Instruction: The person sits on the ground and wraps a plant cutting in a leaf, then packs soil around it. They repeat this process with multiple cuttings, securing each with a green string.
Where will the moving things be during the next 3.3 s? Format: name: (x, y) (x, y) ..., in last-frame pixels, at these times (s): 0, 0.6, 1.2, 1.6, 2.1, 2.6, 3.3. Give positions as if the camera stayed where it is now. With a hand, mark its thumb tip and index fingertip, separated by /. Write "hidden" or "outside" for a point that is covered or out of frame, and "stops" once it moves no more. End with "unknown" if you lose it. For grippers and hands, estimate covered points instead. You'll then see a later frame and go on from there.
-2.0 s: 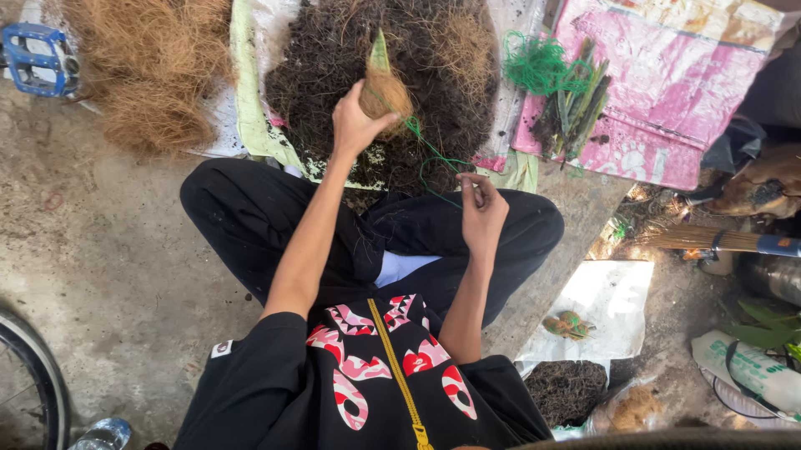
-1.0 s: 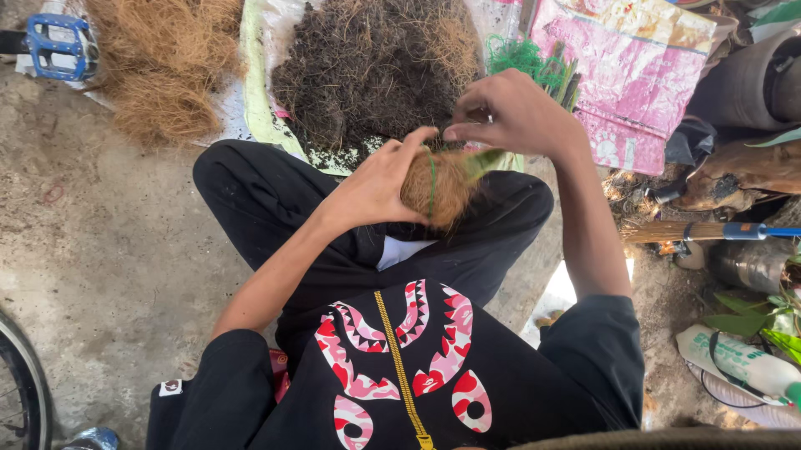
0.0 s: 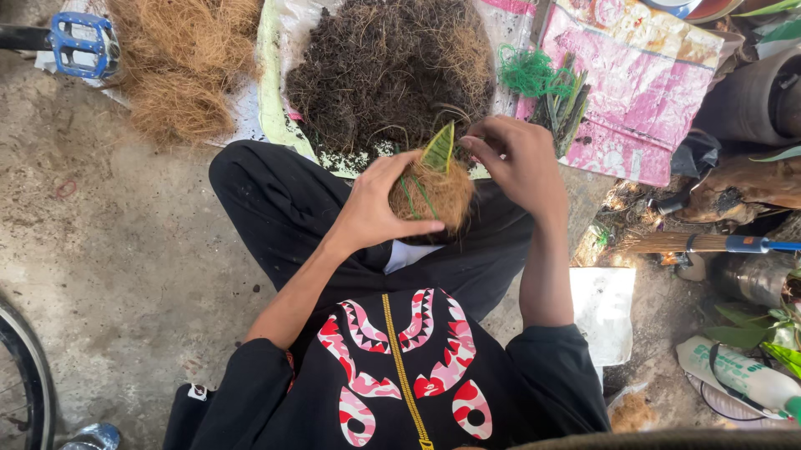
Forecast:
coir-wrapped plant ball: (432, 191) (415, 144) (417, 164) (450, 222) (416, 214) (373, 138) (399, 152)
length of green string: (421, 195) (442, 150) (470, 192) (452, 226) (430, 148) (426, 138) (419, 156)
left hand: (435, 228)/(417, 155) (390, 152)/(379, 126) (430, 204)/(386, 115) (442, 265)/(433, 148) (396, 264)/(400, 135) (396, 165)/(345, 116) (400, 174)/(380, 137)
right hand: (465, 143)/(476, 139) (415, 206)/(411, 203) (531, 202)/(539, 194) (449, 211)/(451, 182) (460, 125)/(464, 131) (472, 163)/(467, 160) (413, 196)/(414, 197)

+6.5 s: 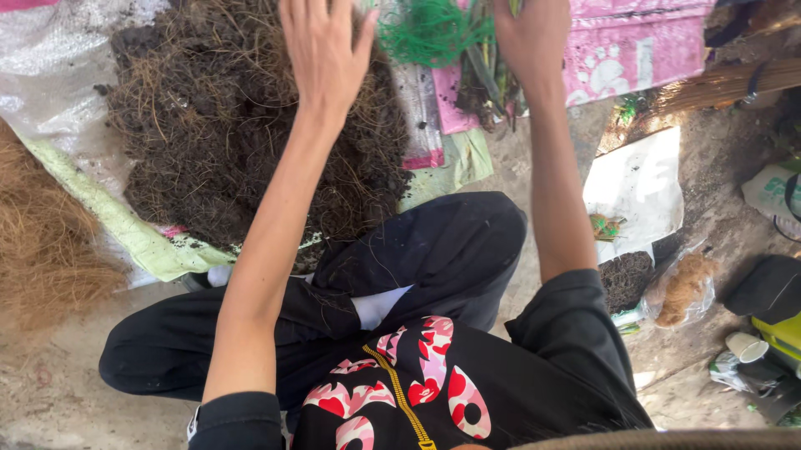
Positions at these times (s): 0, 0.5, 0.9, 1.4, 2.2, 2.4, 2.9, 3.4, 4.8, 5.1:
yellow-edged snake plant cutting: hidden hidden hidden hidden (502, 77) (502, 77) (478, 92) (286, 186) (224, 212) (239, 233)
tangled green string bundle: (428, 30) (428, 30) (428, 30) (428, 30) (428, 30) (428, 30) (428, 30) (428, 30) (440, 81) (451, 77)
dark green snake plant cutting: hidden (545, 71) (564, 76) (529, 43) (529, 69) (534, 71) (547, 78) stops

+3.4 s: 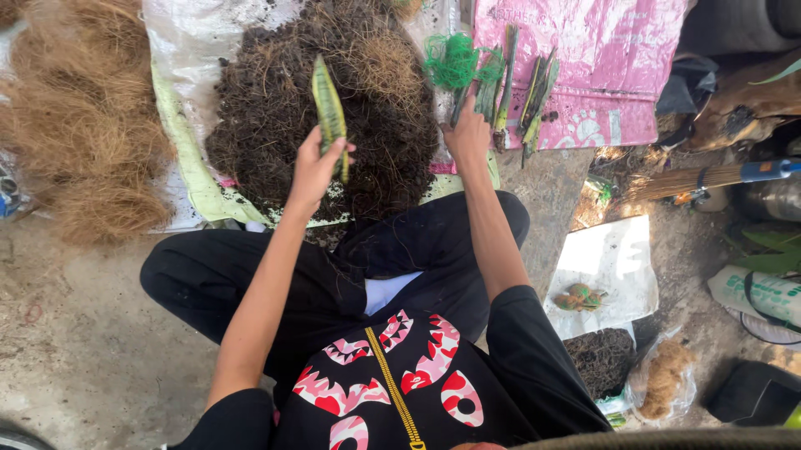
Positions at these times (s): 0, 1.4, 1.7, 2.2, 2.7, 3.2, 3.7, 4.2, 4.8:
yellow-edged snake plant cutting: (329, 115) (265, 153) (277, 163) (281, 159) (289, 158) (270, 153) (252, 154) (242, 160) (246, 160)
tangled green string bundle: (452, 61) (447, 95) (453, 93) stops
clump of dark soil: hidden hidden hidden (349, 157) (324, 164) (313, 178) (333, 152) (351, 128) (331, 139)
left hand: (344, 139)/(346, 125) (285, 162)/(287, 151) (301, 169)/(304, 163) (308, 172)/(303, 160) (305, 169)/(304, 153) (296, 161)/(301, 153) (276, 160)/(289, 152) (295, 167)/(295, 140) (286, 157)/(299, 138)
right hand: (443, 124)/(469, 101) (461, 125)/(456, 112) (346, 179)/(338, 142) (352, 163)/(351, 147) (329, 168)/(324, 154) (325, 169)/(315, 153) (312, 151)/(318, 110) (337, 128)/(344, 121) (331, 133)/(337, 113)

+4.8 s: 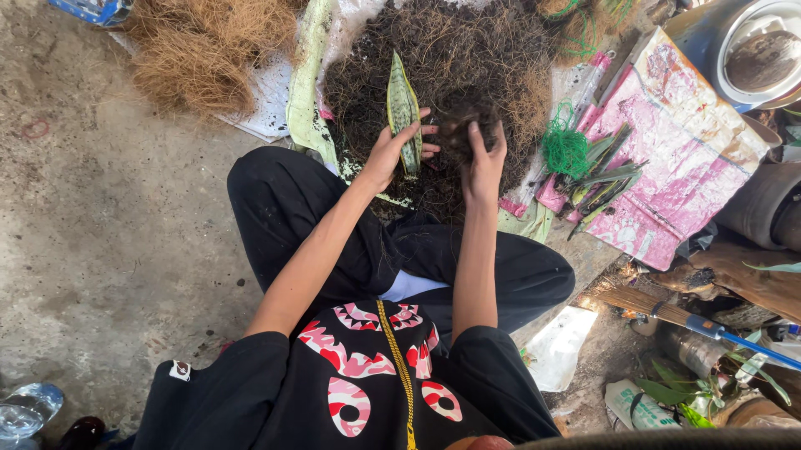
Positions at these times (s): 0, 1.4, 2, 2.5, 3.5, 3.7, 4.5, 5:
yellow-edged snake plant cutting: (403, 112) (443, 122) (432, 108) (382, 94) (392, 85) stops
clump of dark soil: (463, 132) hidden (432, 147) (408, 124) stops
left hand: (414, 123)/(427, 110) (440, 147)/(433, 111) (437, 146)/(430, 129) (418, 124)/(421, 120) (425, 120)/(417, 128) (424, 118)/(417, 122) stops
right hand: (471, 128)/(481, 113) (447, 136)/(431, 120) (454, 130)/(439, 126) (447, 124)/(451, 107) (466, 134)/(486, 112) (468, 134)/(483, 112) (473, 133)/(492, 112) (470, 136)/(483, 104)

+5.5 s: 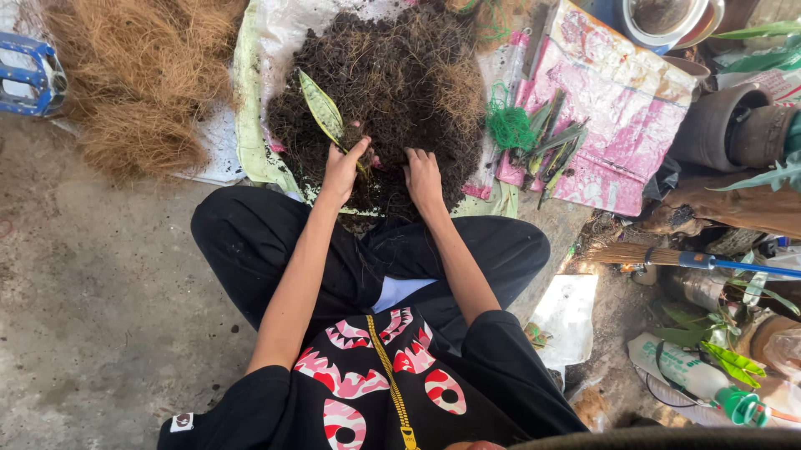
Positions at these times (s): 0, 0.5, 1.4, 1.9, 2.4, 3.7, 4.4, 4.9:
yellow-edged snake plant cutting: (325, 112) (357, 104) (298, 94) (302, 94) (336, 90) (336, 95) (330, 98) (318, 102)
clump of dark soil: (354, 140) (380, 148) (339, 133) (352, 132) (366, 133) (363, 135) (356, 141) (347, 139)
left hand: (364, 139)/(358, 126) (346, 113)/(383, 122) (351, 117)/(344, 118) (347, 115)/(349, 117) (354, 120)/(354, 114) (348, 118)/(349, 113) (363, 129)/(345, 109) (346, 124)/(322, 112)
right hand: (407, 165)/(407, 147) (397, 148)/(392, 126) (397, 143)/(409, 120) (389, 139)/(401, 113) (384, 131)/(390, 109) (378, 130)/(382, 113) (408, 126)/(403, 119) (388, 136)/(406, 113)

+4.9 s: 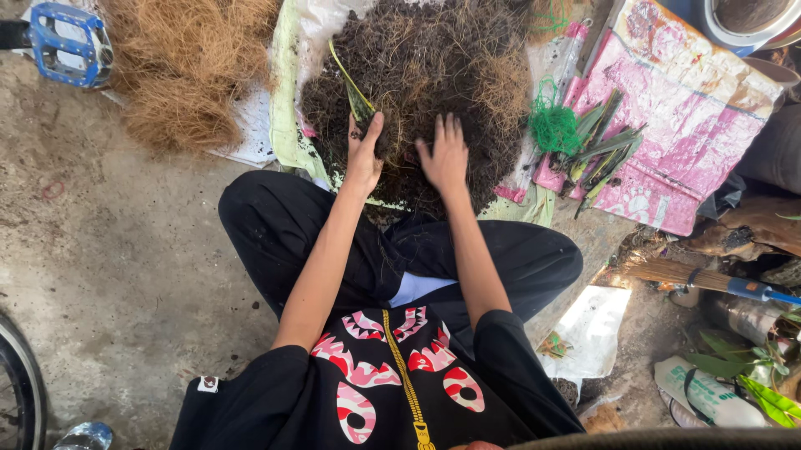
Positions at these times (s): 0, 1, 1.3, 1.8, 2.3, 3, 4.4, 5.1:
yellow-edged snake plant cutting: (357, 95) (392, 88) (386, 86) (409, 99) (454, 111) (445, 121) (361, 102) (372, 104)
clump of dark soil: (382, 135) (394, 140) (396, 137) (414, 142) (436, 154) (437, 159) (400, 153) (397, 161)
left hand: (382, 120)/(359, 104) (368, 113)/(400, 111) (367, 114)/(394, 114) (426, 140)/(405, 113) (443, 169)/(421, 124) (469, 165)/(452, 155) (398, 134)/(384, 102) (406, 143)/(395, 115)
right hand: (424, 134)/(446, 112) (407, 145)/(400, 120) (414, 132)/(414, 111) (440, 128)/(421, 110) (461, 149)/(443, 124) (482, 143)/(433, 130) (434, 159)/(434, 142) (411, 188)/(419, 149)

